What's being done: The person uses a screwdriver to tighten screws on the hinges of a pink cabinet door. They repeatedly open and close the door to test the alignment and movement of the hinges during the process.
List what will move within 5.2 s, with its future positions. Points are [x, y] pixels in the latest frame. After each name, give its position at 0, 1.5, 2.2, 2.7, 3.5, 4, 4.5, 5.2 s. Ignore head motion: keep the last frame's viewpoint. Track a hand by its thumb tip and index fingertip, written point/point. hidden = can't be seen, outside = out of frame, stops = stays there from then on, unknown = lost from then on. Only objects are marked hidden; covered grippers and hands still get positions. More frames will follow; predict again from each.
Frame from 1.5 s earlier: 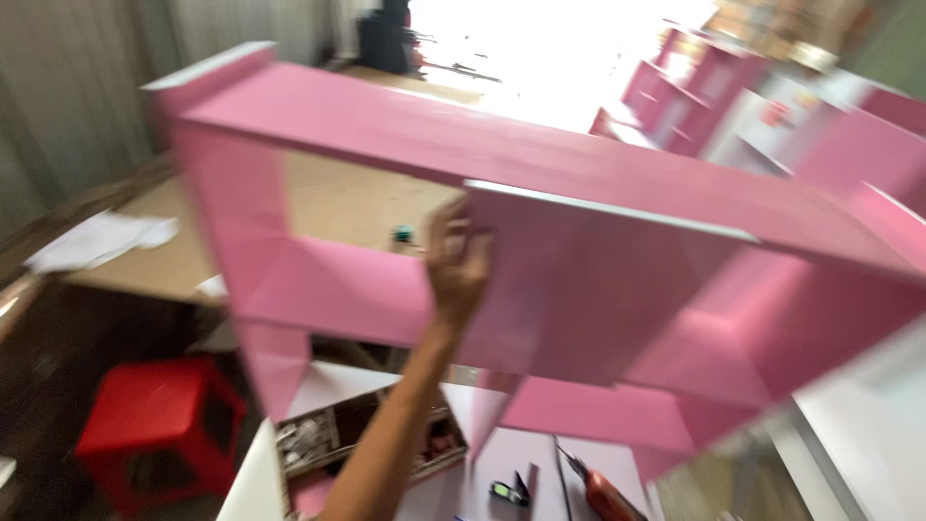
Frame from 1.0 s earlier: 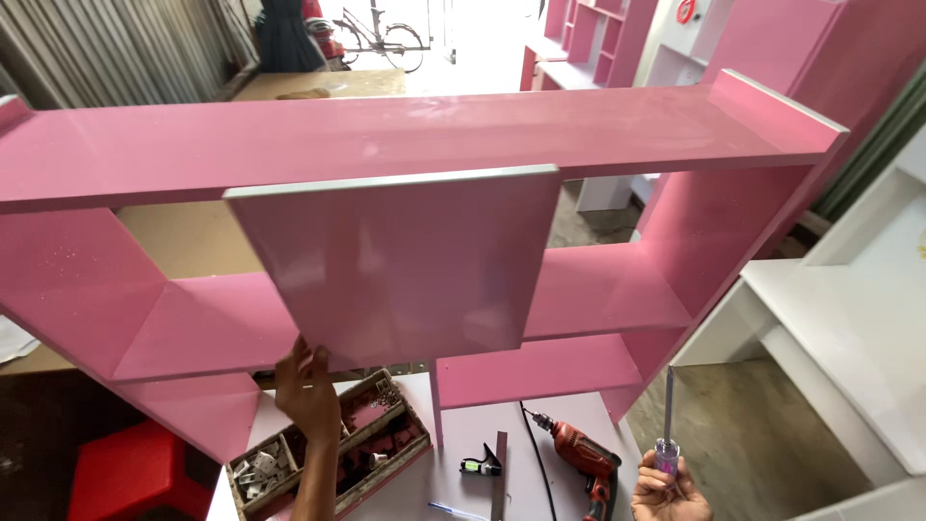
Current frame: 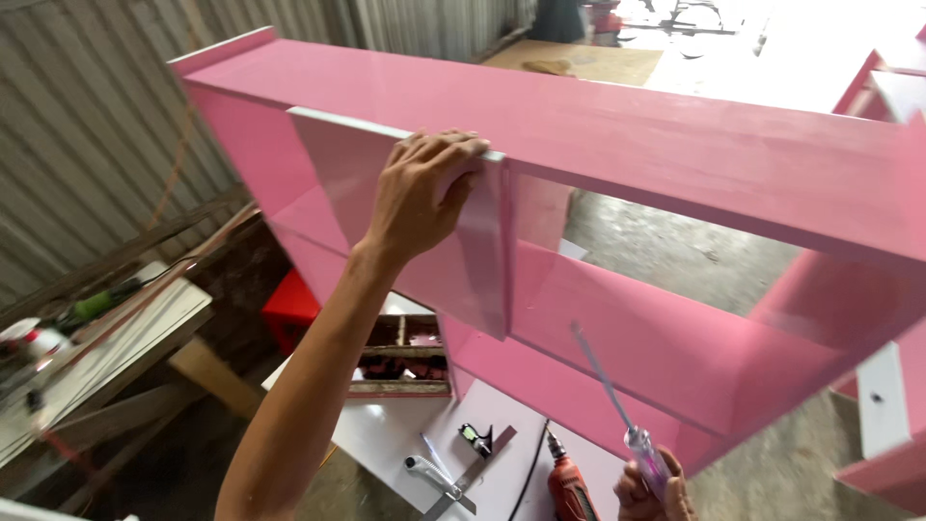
pink cabinet door with white edge: [422, 232] [214, 267] [218, 260] [218, 260] [218, 260] [218, 260] [224, 276] [225, 272]
screwdriver with clear purple handle: [627, 423] [441, 277] [436, 268] [418, 208] [420, 175] [419, 172] [422, 169] [430, 172]
left hand: [475, 168]/[487, 147] [201, 378]/[173, 359] [409, 308]/[390, 299] [374, 162]/[391, 155] [368, 153]/[384, 150] [373, 157]/[379, 160] [328, 156]/[335, 99] [327, 143]/[335, 98]
right hand: [677, 481]/[661, 453] [465, 302]/[465, 282] [467, 289]/[463, 271] [451, 248]/[448, 221] [461, 194]/[467, 174] [465, 188]/[467, 180] [467, 175]/[475, 157] [475, 179]/[480, 179]

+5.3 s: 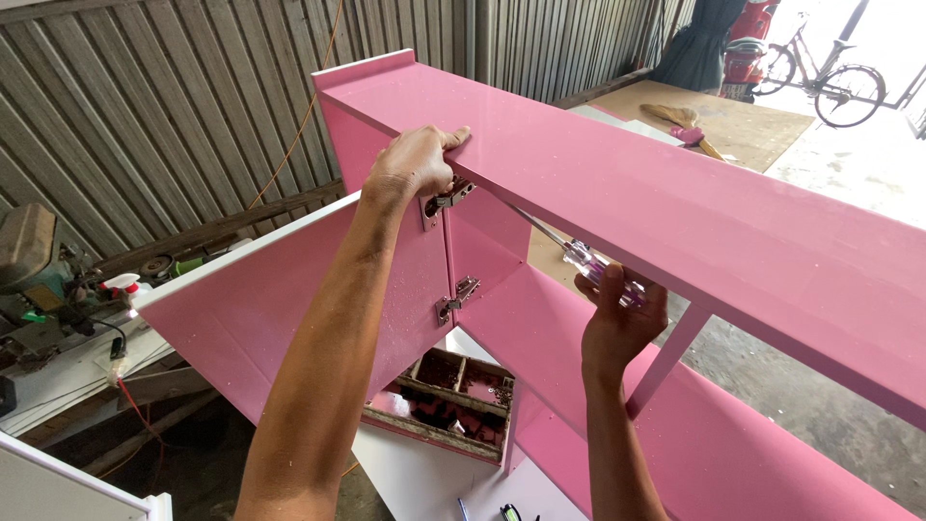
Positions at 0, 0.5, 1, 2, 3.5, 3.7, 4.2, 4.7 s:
screwdriver with clear purple handle: [561, 245] [575, 246] [571, 245] [575, 248] [550, 264] [561, 249] [567, 242] [571, 242]
right hand: [616, 267]/[620, 269] [621, 261]/[627, 255] [617, 239]/[626, 243] [607, 257]/[627, 245] [606, 289]/[615, 287] [615, 272]/[649, 261] [602, 262]/[659, 235] [605, 261]/[636, 236]

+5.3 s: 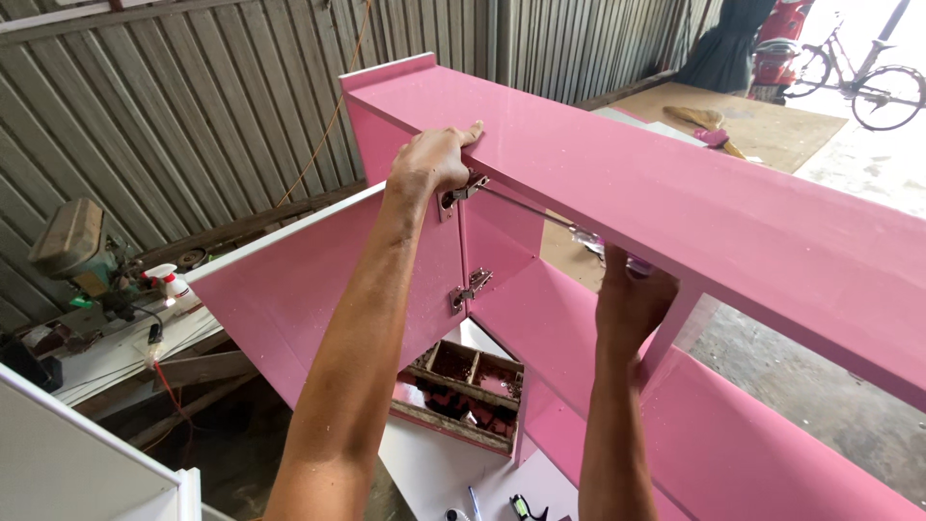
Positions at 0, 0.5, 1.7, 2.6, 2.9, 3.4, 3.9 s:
screwdriver with clear purple handle: [573, 232] [573, 232] [571, 228] [572, 228] [569, 225] [573, 227] [583, 248]
right hand: [610, 243]/[626, 251] [605, 239]/[604, 266] [609, 239]/[602, 264] [593, 239]/[648, 239] [615, 240]/[621, 232] [610, 243]/[636, 228] [643, 271]/[655, 266]

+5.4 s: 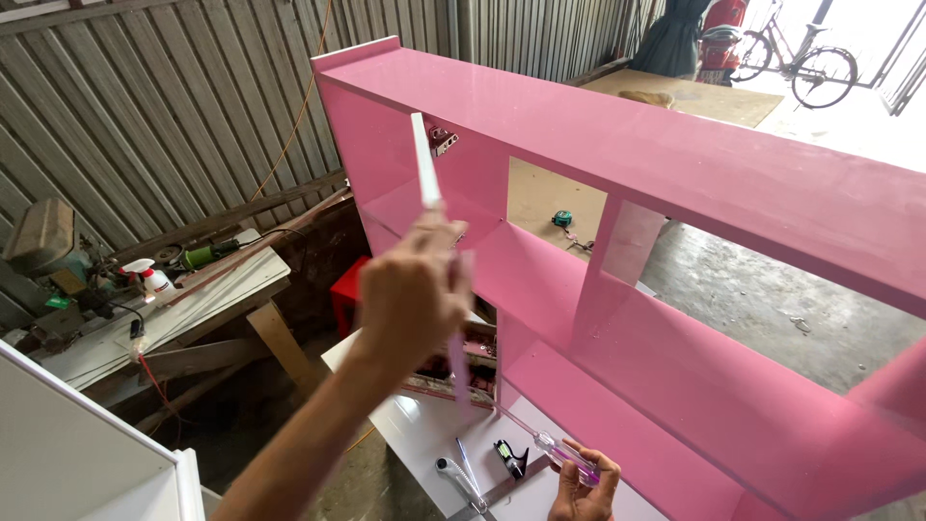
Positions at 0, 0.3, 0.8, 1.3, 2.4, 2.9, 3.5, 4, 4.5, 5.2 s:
pink cabinet door with white edge: [443, 260] [486, 246] [496, 235] [490, 215] [490, 215] [490, 215] [490, 215] [490, 215] [490, 215] [451, 210]
screwdriver with clear purple handle: [538, 439] [566, 465] [570, 479] [537, 472] hidden hidden [431, 393] [421, 377] stops
left hand: [464, 255]/[460, 222] [591, 226]/[573, 193] [582, 202]/[603, 166] [418, 166]/[401, 129] [431, 263]/[434, 241] [419, 124]/[419, 92] [434, 105]/[442, 103] [437, 137]/[437, 109] [426, 149]/[433, 129] [437, 114]/[448, 98]
right hand: [573, 459]/[583, 454] [593, 480]/[606, 476] [599, 499]/[613, 495] outside/[595, 520] unknown

